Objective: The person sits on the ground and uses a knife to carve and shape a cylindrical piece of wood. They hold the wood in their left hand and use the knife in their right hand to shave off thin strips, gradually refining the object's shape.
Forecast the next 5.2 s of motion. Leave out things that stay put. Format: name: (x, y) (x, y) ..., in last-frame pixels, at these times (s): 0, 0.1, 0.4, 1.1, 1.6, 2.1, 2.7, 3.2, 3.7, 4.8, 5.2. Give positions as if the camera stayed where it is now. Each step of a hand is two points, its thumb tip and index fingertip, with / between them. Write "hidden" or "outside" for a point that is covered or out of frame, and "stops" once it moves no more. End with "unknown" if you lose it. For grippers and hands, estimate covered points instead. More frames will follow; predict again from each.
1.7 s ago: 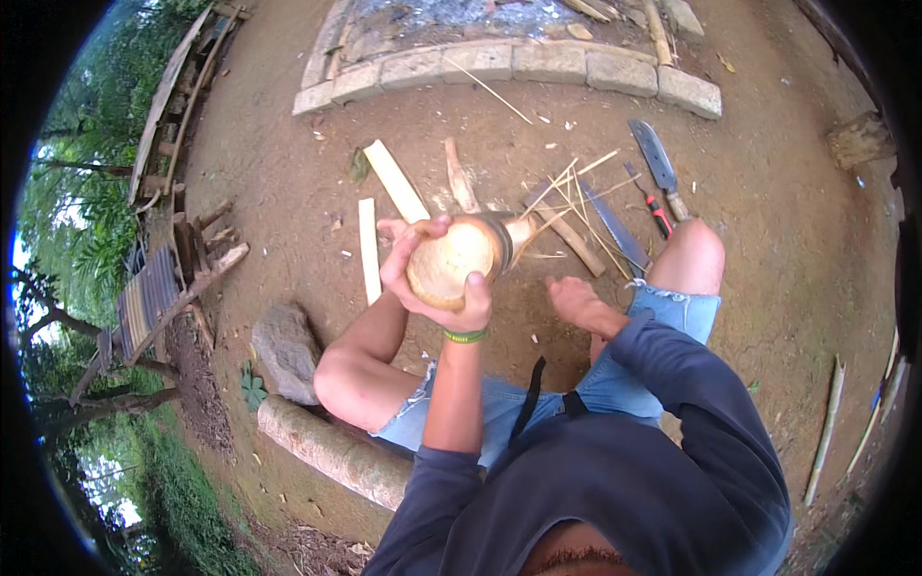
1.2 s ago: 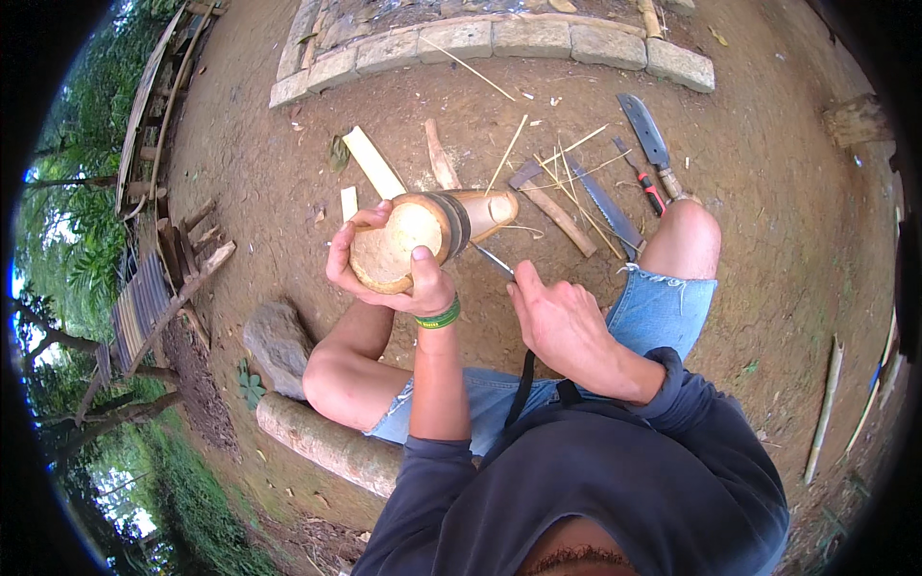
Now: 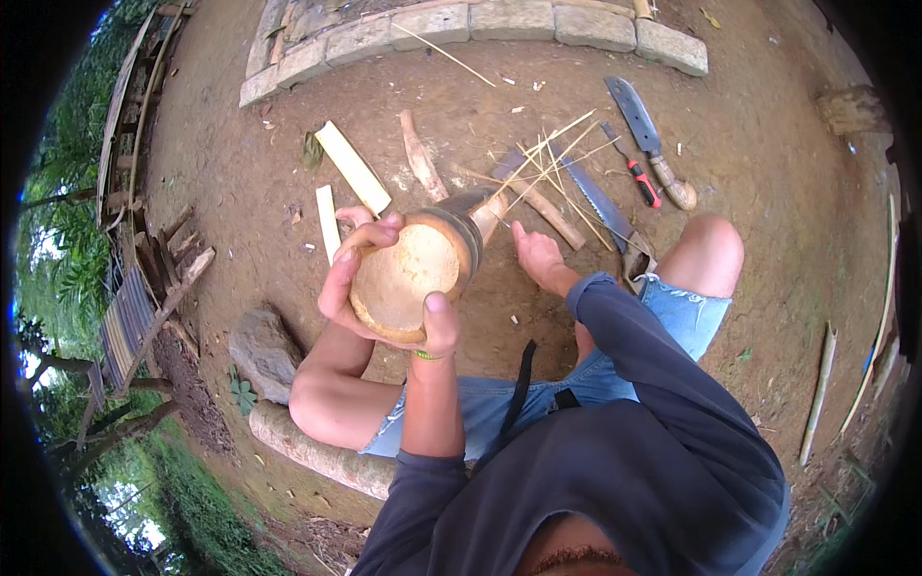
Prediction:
bamboo tube with cut-open side: (426, 259) (431, 257) (404, 256) (405, 254) (390, 267) (396, 268) (387, 276) (397, 266) (393, 236) (388, 245) (380, 247)
small black-handled knife: hidden hidden (518, 220) (512, 234) (511, 246) (502, 258) (477, 267) (450, 298) (484, 270) (449, 248) (483, 243)
left hand: (442, 290)/(339, 261) (443, 284)/(341, 256) (381, 290)/(295, 258) (382, 303)/(294, 258) (374, 312)/(289, 272) (394, 303)/(305, 263) (376, 314)/(291, 286) (370, 303)/(292, 275) (349, 258)/(279, 238) (358, 262)/(287, 245) (332, 273)/(269, 237)
right hand: (523, 243)/(522, 233) (521, 242)/(522, 233) (518, 223)/(521, 224) (510, 228)/(523, 246) (505, 239)/(521, 258) (499, 248)/(512, 271) (471, 258)/(491, 285) (446, 278)/(457, 315) (485, 266)/(487, 290) (450, 262)/(469, 254) (487, 237)/(494, 260)

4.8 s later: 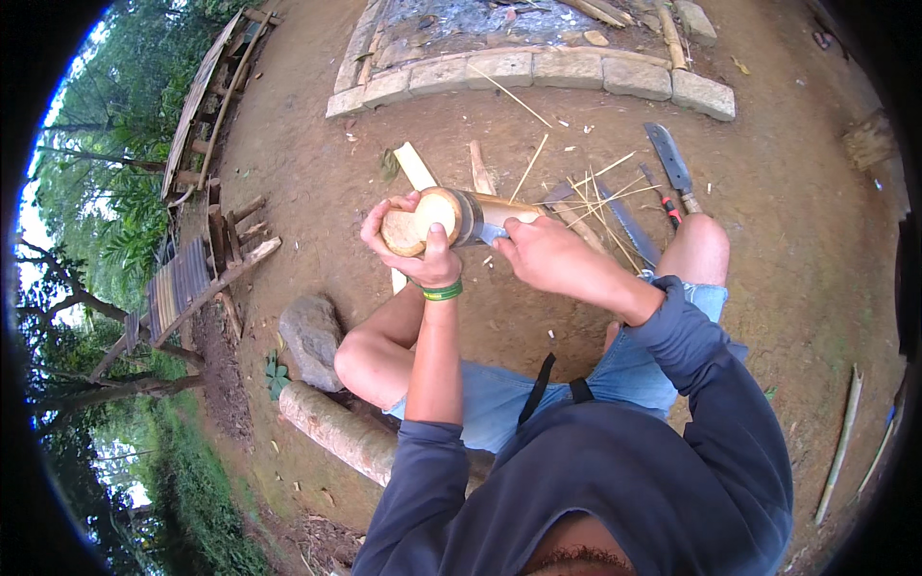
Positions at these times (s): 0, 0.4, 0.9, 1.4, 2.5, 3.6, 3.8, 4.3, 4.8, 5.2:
small black-handled knife: (500, 236) (527, 243) (539, 239) (513, 261) (498, 232) (555, 240) (554, 236) (545, 244) (535, 251) (475, 266)
left hand: (431, 226)/(379, 204) (410, 229)/(365, 198) (433, 220)/(386, 184) (433, 214)/(384, 180) (423, 206)/(381, 174) (403, 217)/(359, 198) (392, 217)/(349, 203) (411, 211)/(365, 187) (408, 213)/(359, 195) (408, 222)/(360, 206)
right hand: (499, 245)/(515, 245) (531, 238)/(535, 258) (535, 239)/(537, 261) (511, 250)/(519, 273) (493, 234)/(505, 253) (555, 238)/(555, 245) (552, 236)/(555, 239) (547, 243)/(543, 256) (536, 244)/(536, 261) (477, 247)/(481, 277)

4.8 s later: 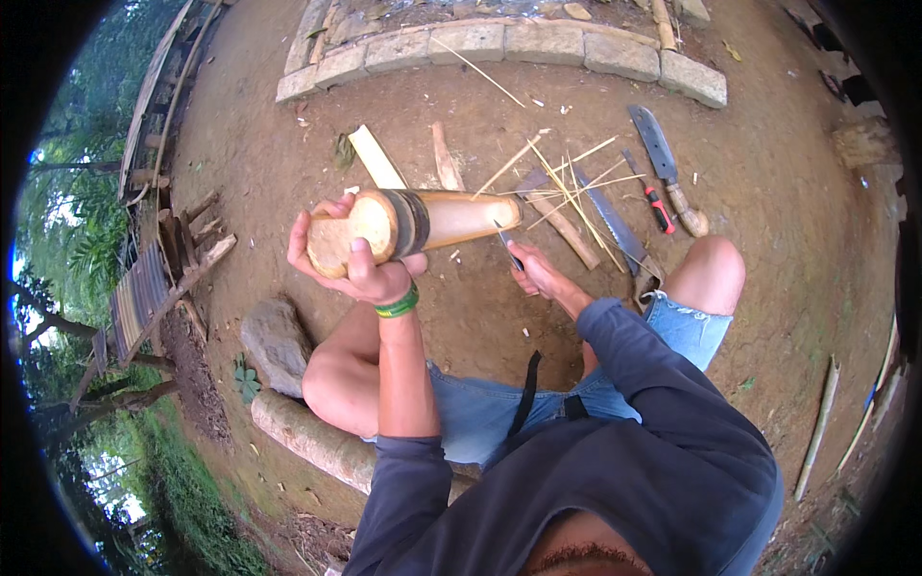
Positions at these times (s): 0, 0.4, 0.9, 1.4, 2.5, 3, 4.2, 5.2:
bamboo tube with cut-open side: (403, 225) (413, 231) (424, 230) (426, 248) (408, 243) (419, 219) (385, 254) (379, 257)
small black-handled knife: (509, 246) (444, 282) (542, 226) (487, 277) (467, 260) (525, 219) (520, 231) (502, 261)
left hand: (361, 239)/(300, 216) (362, 247)/(304, 228) (374, 228)/(316, 232) (405, 245)/(340, 249) (387, 248)/(337, 273) (393, 223)/(336, 247) (358, 286)/(296, 267) (361, 308)/(300, 279)
right hand: (509, 239)/(510, 257) (446, 260)/(452, 294) (534, 238)/(521, 247) (488, 278)/(484, 296) (495, 288)/(496, 277) (533, 231)/(534, 227) (525, 226)/(533, 231) (498, 249)/(519, 266)

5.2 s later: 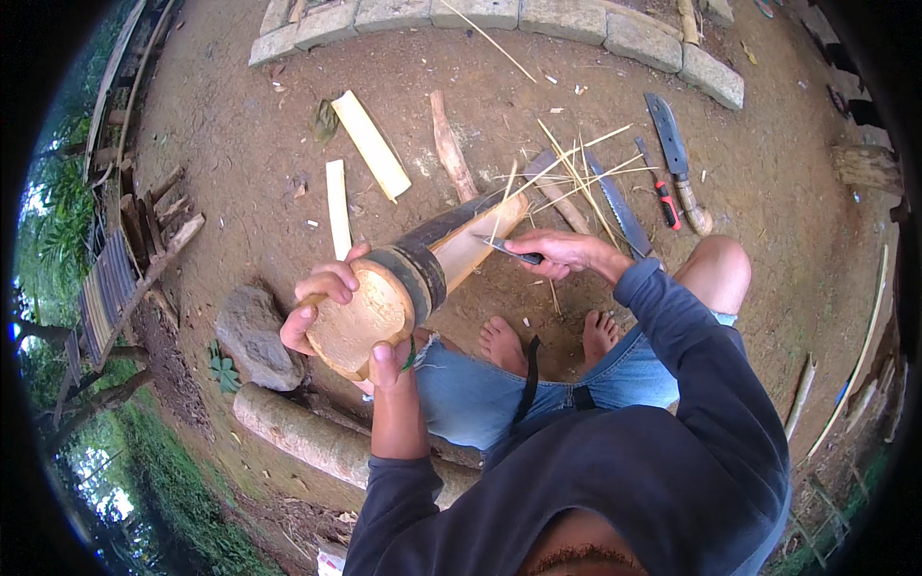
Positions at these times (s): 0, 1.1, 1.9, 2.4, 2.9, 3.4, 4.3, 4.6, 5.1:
bamboo tube with cut-open side: (409, 281) (427, 304) (471, 317) (438, 249) (470, 242) (461, 244) (478, 238) (506, 277) (472, 258)
small black-handled knife: (514, 253) (492, 316) (519, 305) (513, 240) (508, 265) (578, 220) (518, 261) (534, 221) (524, 287)
left hand: (390, 347)/(304, 312) (418, 356)/(322, 328) (472, 348)/(382, 308) (400, 256)/(321, 239) (443, 250)/(356, 238) (430, 215)/(356, 251) (451, 222)/(386, 273) (509, 266)/(429, 301) (451, 265)/(378, 306)
right hand: (510, 241)/(532, 259) (483, 300)/(512, 331) (520, 311)/(545, 327) (510, 256)/(518, 269) (504, 291)/(515, 284) (565, 240)/(562, 240) (535, 303)/(542, 294) (553, 247)/(552, 239) (548, 333)/(562, 317)

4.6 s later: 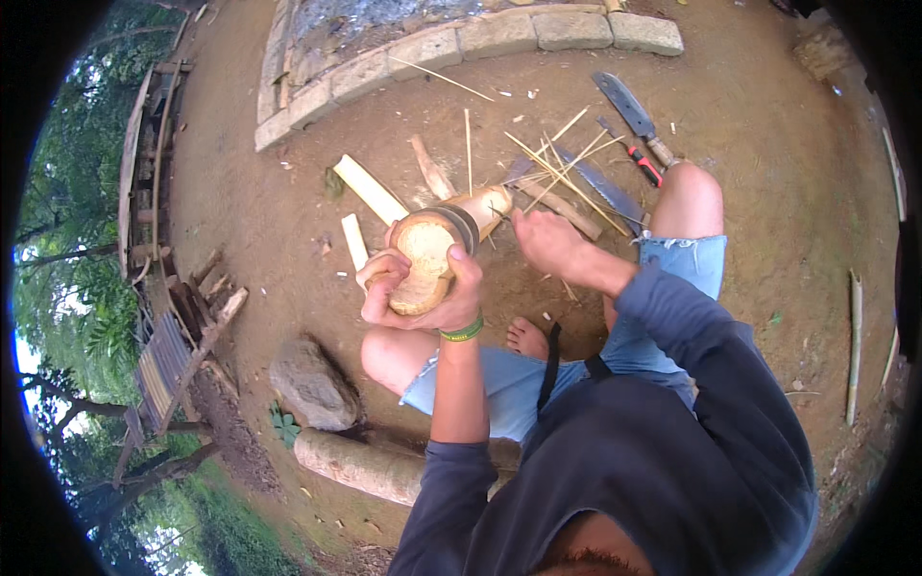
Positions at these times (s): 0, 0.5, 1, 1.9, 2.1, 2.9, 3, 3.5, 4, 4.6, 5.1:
bamboo tube with cut-open side: (445, 242) (422, 238) (398, 246) (413, 269) (417, 271) (382, 262) (380, 263) (397, 253) (399, 263) (408, 269) (409, 263)
small black-handled knife: (504, 215) (485, 259) (465, 254) (535, 211) (526, 225) (518, 228) (518, 225) (517, 232) (473, 279) (519, 236) (510, 247)
left hand: (449, 236)/(390, 269) (408, 247)/(360, 284) (385, 266)/(329, 290) (414, 307)/(339, 302) (411, 316)/(326, 305) (347, 307)/(296, 283) (345, 303)/(294, 277) (377, 292)/(314, 259) (369, 310)/(309, 280) (383, 313)/(320, 276) (394, 311)/(327, 271)
right hand: (526, 231)/(526, 225) (519, 294)/(525, 275) (508, 272)/(500, 252) (538, 212)/(540, 203) (527, 228)/(530, 230) (522, 232)/(527, 238) (516, 223)/(531, 231) (516, 229)/(540, 249) (458, 261)/(491, 282) (522, 234)/(546, 248) (512, 243)/(530, 264)

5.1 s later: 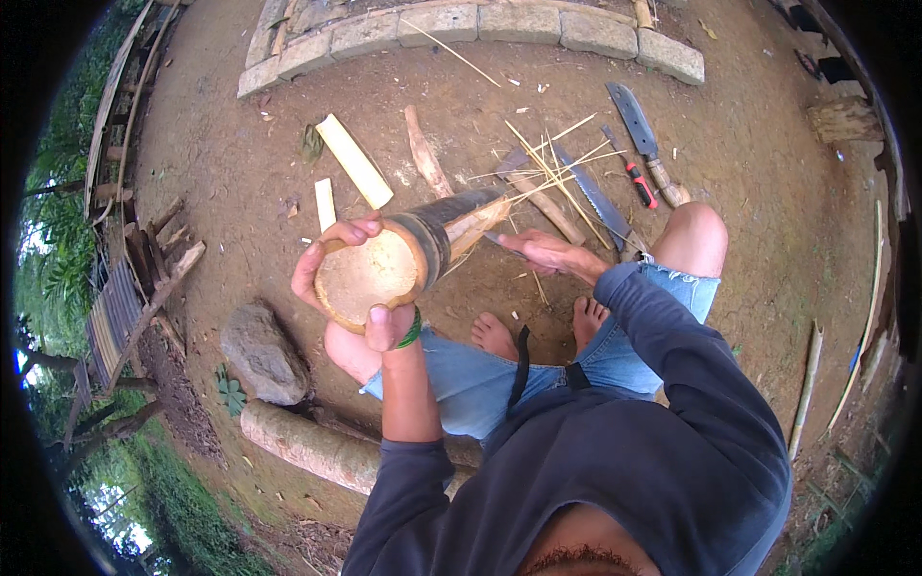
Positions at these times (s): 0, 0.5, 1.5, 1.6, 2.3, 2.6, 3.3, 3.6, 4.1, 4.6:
bamboo tube with cut-open side: (411, 253) (400, 260) (376, 252) (379, 253) (381, 253) (369, 244) (383, 230) (405, 218) (411, 201) (430, 235)
small black-handled knife: (497, 239) (468, 246) (486, 280) (475, 282) (430, 271) (470, 231) (455, 218) (452, 256) (537, 153) (484, 243)
left hand: (386, 308)/(310, 248) (369, 317)/(295, 262) (327, 291)/(265, 261) (328, 290)/(267, 259) (325, 291)/(266, 262) (312, 274)/(259, 249) (320, 252)/(264, 233) (337, 231)/(280, 226) (347, 195)/(288, 205) (381, 257)/(307, 234)
right hand: (501, 236)/(514, 259) (471, 242)/(480, 269) (483, 277)/(482, 294) (473, 277)/(474, 295) (454, 286)/(461, 277) (473, 245)/(483, 242) (441, 240)/(446, 230) (442, 274)/(441, 262) (522, 178)/(531, 147) (486, 244)/(480, 251)

